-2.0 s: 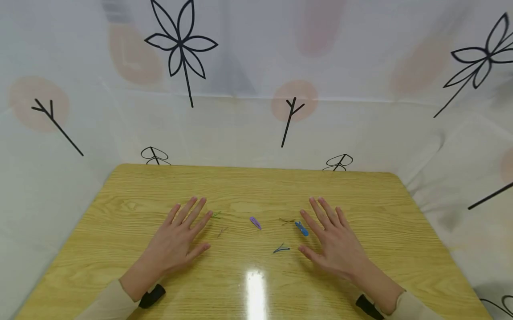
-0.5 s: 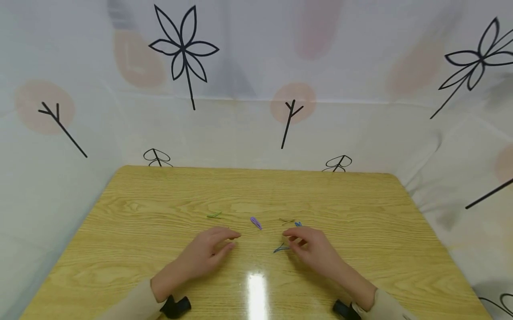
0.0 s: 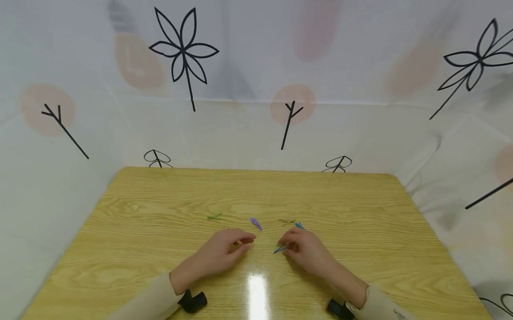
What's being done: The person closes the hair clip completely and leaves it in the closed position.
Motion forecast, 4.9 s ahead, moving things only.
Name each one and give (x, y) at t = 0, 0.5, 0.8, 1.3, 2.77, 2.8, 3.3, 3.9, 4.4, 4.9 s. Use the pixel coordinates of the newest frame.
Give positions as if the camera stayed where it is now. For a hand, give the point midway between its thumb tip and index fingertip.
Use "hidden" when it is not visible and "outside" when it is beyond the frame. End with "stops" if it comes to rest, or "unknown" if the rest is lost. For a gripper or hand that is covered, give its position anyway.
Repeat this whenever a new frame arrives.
blue hair clip: (281, 249) (279, 251) (273, 249) (265, 246) (260, 242) (260, 242) (260, 245) (259, 251) (257, 250) (255, 253)
left hand: (260, 243) (265, 245) (268, 248) (269, 251) (264, 247) (264, 247) (263, 249) (262, 253) (261, 252) (258, 255)
right hand: (289, 250) (286, 253) (282, 250) (276, 248) (271, 244) (271, 245) (273, 248) (272, 253) (269, 254) (266, 256)

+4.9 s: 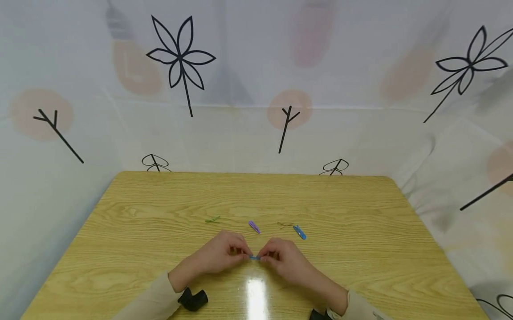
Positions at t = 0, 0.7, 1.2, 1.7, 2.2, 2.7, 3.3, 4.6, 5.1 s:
blue hair clip: (255, 258) (252, 268) stops
left hand: (257, 260) (254, 270) (254, 266) (244, 247) (226, 236) (226, 239) (227, 240) (229, 239) (235, 240)
right hand: (266, 261) (263, 271) (264, 267) (262, 252) (246, 240) (234, 235) (231, 238) (236, 233) (240, 238)

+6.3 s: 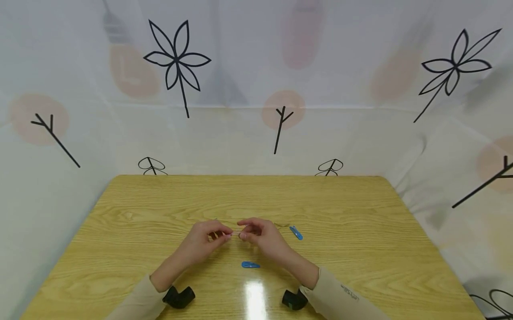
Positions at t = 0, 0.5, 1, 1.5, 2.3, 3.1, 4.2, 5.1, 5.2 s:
pink hair clip: (236, 234) (236, 234) (237, 236) (236, 239) (236, 253) stops
left hand: (239, 237) (240, 236) (240, 239) (239, 242) (240, 253) (235, 243) (216, 225) (222, 226) (223, 227)
right hand: (246, 230) (246, 235) (248, 238) (246, 240) (247, 252) (244, 239) (227, 222) stops

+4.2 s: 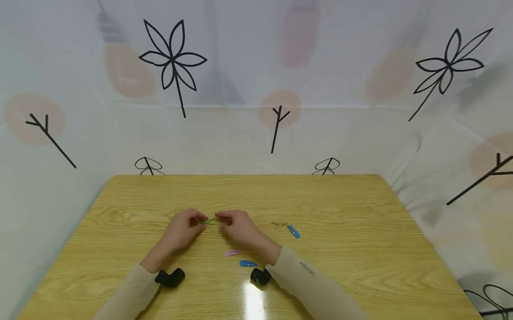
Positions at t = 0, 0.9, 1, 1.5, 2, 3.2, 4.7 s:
green hair clip: (209, 222) (213, 221) (215, 222) (221, 226) (224, 230) (226, 233) (225, 236)
left hand: (213, 224) (220, 226) (221, 226) (225, 226) (227, 233) (229, 233) (228, 239)
right hand: (224, 221) (223, 222) (223, 223) (229, 224) (235, 229) (237, 235) (235, 237)

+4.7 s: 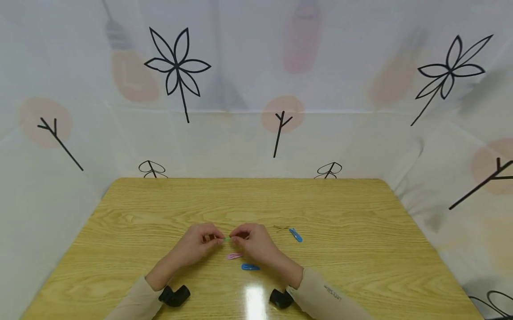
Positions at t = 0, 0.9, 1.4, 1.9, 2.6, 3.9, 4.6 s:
green hair clip: (227, 239) (228, 250) (228, 250) (228, 250) (228, 250) (228, 250) hidden
purple hair clip: hidden hidden (252, 234) (250, 232) (247, 231) (245, 238) (245, 243)
left hand: (230, 242) (231, 246) (239, 239) (251, 231) (252, 233) (250, 240) (249, 245)
right hand: (237, 239) (247, 236) (265, 229) (258, 234) (255, 230) (255, 238) (254, 243)

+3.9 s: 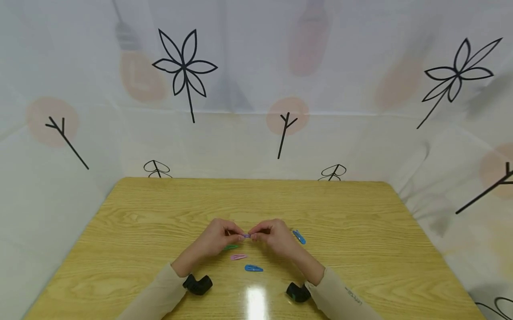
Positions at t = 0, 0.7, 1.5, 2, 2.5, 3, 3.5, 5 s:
yellow-orange hair clip: (285, 229) (285, 229) (285, 229) (285, 229) (285, 229) (282, 228) (281, 228) (275, 223)
left hand: (251, 239) (251, 244) (250, 242) (260, 233) (279, 227) (286, 230) (286, 230) (282, 226)
right hand: (257, 237) (256, 242) (257, 241) (276, 225) (292, 227) (292, 231) (291, 227) (286, 224)

